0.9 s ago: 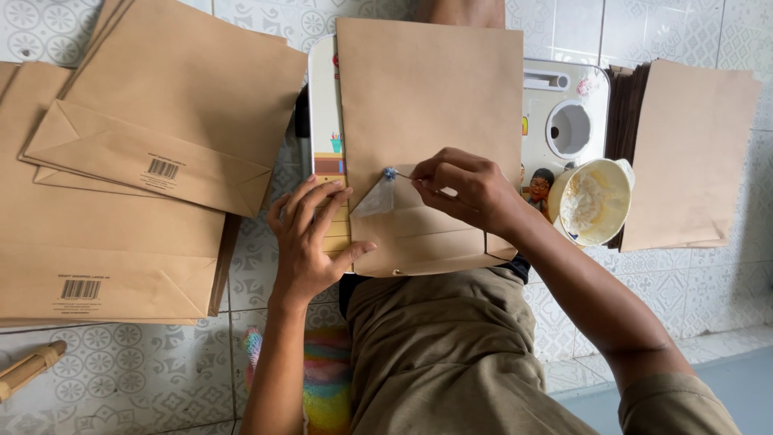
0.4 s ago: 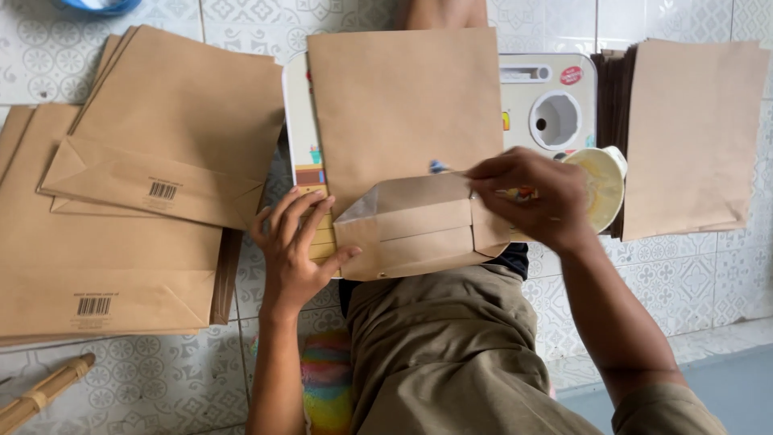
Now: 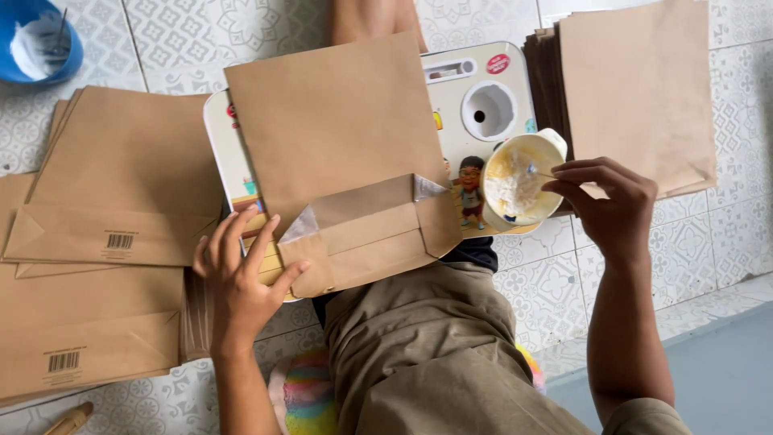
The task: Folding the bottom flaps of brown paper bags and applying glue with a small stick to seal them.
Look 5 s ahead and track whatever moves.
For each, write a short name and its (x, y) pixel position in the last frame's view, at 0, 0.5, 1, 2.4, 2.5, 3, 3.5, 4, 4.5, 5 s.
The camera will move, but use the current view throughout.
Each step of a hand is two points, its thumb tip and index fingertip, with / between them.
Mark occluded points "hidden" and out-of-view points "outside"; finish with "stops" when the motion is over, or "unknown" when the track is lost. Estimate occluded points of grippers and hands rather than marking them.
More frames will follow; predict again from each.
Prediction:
brown paper bag: (339, 163) (342, 155) (336, 156) (317, 156) (315, 154) (318, 153) (322, 151) (325, 149) (315, 151) (315, 154)
thin glue stick with blue tip: (553, 176) (549, 196) stops
left hand: (312, 263)/(278, 220) (297, 252)/(305, 232) (332, 269)/(311, 241) (346, 250)/(331, 207) (345, 251)/(332, 208) (346, 249)/(333, 209) (397, 197)/(361, 163) (332, 190)/(298, 164) (353, 175)/(336, 156) (338, 197)/(320, 178)
right hand: (547, 185)/(559, 178) (556, 231)/(587, 180) (395, 242)/(386, 212) (330, 208)/(326, 138) (337, 201)/(338, 132) (350, 177)/(351, 121) (361, 162)/(354, 125) (358, 161)/(357, 127) (349, 166)/(355, 128) (362, 156)/(368, 126)

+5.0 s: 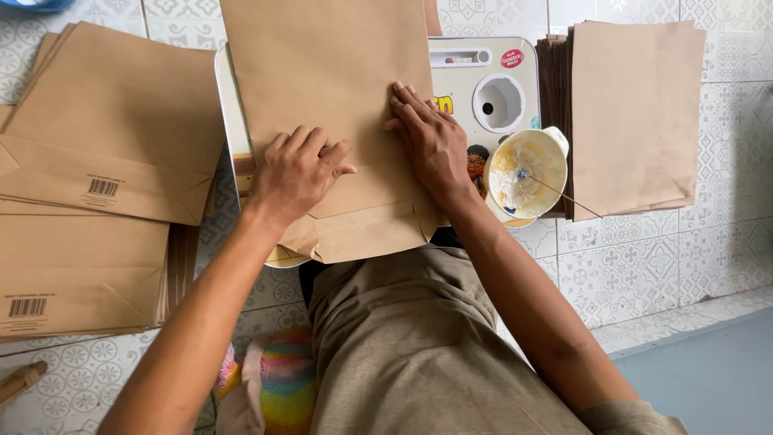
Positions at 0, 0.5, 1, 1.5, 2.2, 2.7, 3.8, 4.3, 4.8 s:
brown paper bag: (335, 118) (333, 110) (338, 112) (340, 115) (340, 109) (330, 104) (322, 90) (306, 82) (320, 83)
left hand: (354, 164)/(337, 145) (368, 173)/(341, 138) (353, 186)/(338, 145) (338, 200)/(338, 165) (313, 221)/(317, 219) (329, 230)/(316, 221) (334, 241)/(313, 227) (319, 236)/(309, 243) (407, 148)/(423, 123)
right hand: (382, 125)/(391, 97) (377, 132)/(390, 99) (375, 150)/(393, 107) (413, 157)/(403, 145) (428, 187)/(416, 189) (391, 211)/(403, 181) (360, 247)/(364, 218) (594, 197)/(613, 175) (561, 212)/(573, 187)

